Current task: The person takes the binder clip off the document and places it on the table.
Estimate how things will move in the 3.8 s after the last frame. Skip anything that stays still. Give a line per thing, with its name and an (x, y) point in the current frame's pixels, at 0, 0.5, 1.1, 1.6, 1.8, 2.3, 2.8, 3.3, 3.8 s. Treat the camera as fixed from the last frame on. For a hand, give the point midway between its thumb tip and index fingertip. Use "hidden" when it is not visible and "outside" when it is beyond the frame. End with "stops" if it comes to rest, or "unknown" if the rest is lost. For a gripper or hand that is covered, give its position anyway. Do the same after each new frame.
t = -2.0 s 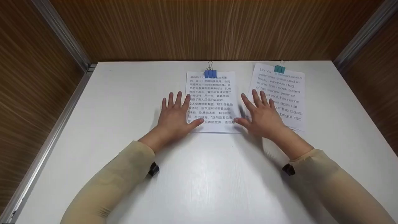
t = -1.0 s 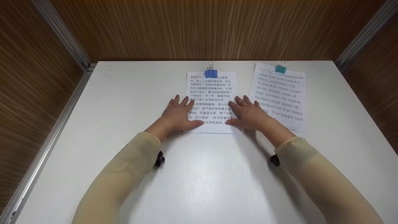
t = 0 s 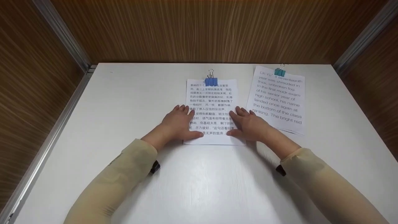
stack of papers with Chinese text: (213, 110) (214, 119) (215, 129) (215, 135) (216, 138) stops
blue binder clip: (211, 82) (212, 88) (212, 96) (213, 101) (213, 102) stops
left hand: (201, 120) (202, 130) (203, 142) (204, 148) (204, 151) (204, 153) unknown
right hand: (232, 120) (234, 130) (236, 142) (237, 149) (238, 151) (239, 152) (240, 134) (241, 102) (241, 95)

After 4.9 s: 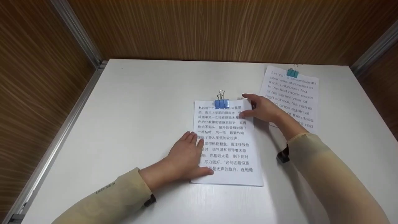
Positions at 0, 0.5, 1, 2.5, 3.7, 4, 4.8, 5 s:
blue binder clip: (221, 104) (221, 103) (221, 103) (224, 97) (220, 100) (220, 101) (193, 83) (177, 87)
right hand: (244, 103) (245, 101) (245, 106) (254, 103) (252, 107) stops

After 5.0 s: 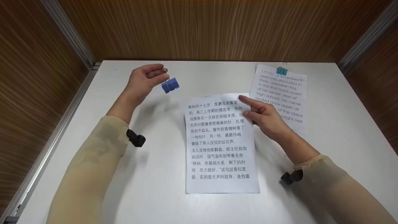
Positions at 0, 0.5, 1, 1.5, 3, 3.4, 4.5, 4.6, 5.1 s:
blue binder clip: (170, 85) (145, 96) (137, 102) (136, 104) stops
left hand: (170, 70) (144, 82) (135, 88) (134, 90) (144, 85) (164, 89) (206, 143) (207, 147) (207, 150)
right hand: (243, 104) (243, 104) (243, 103) (244, 104) (242, 104) (240, 103) (241, 148) (241, 151) (241, 151)

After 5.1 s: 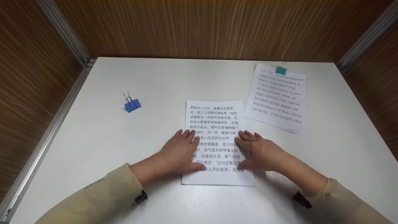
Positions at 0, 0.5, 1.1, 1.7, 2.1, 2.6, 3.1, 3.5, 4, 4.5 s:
stack of papers with Chinese text: (216, 140) (211, 137) (188, 131) (178, 130) stops
left hand: (206, 150) (200, 146) (178, 140) unknown
right hand: (241, 151) (234, 147) (210, 139) (199, 138) (199, 137) (226, 127) (275, 115) (287, 116) (286, 121) (287, 122)

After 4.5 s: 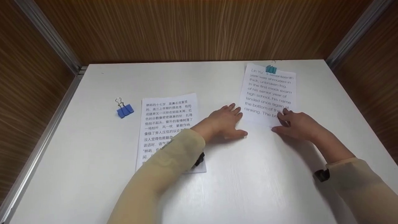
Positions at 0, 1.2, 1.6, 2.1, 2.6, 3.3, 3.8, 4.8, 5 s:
stack of papers with English text: (269, 96) (246, 107) (239, 112) (234, 117) (234, 122) stops
teal binder clip: (271, 70) (244, 77) (236, 81) (231, 85) (230, 89) stops
left hand: (247, 121) (230, 142) (225, 149) (221, 157) (219, 164) stops
right hand: (278, 120) (263, 133) (258, 138) (255, 144) (254, 150) (264, 109) (266, 83) (259, 88) (258, 88)

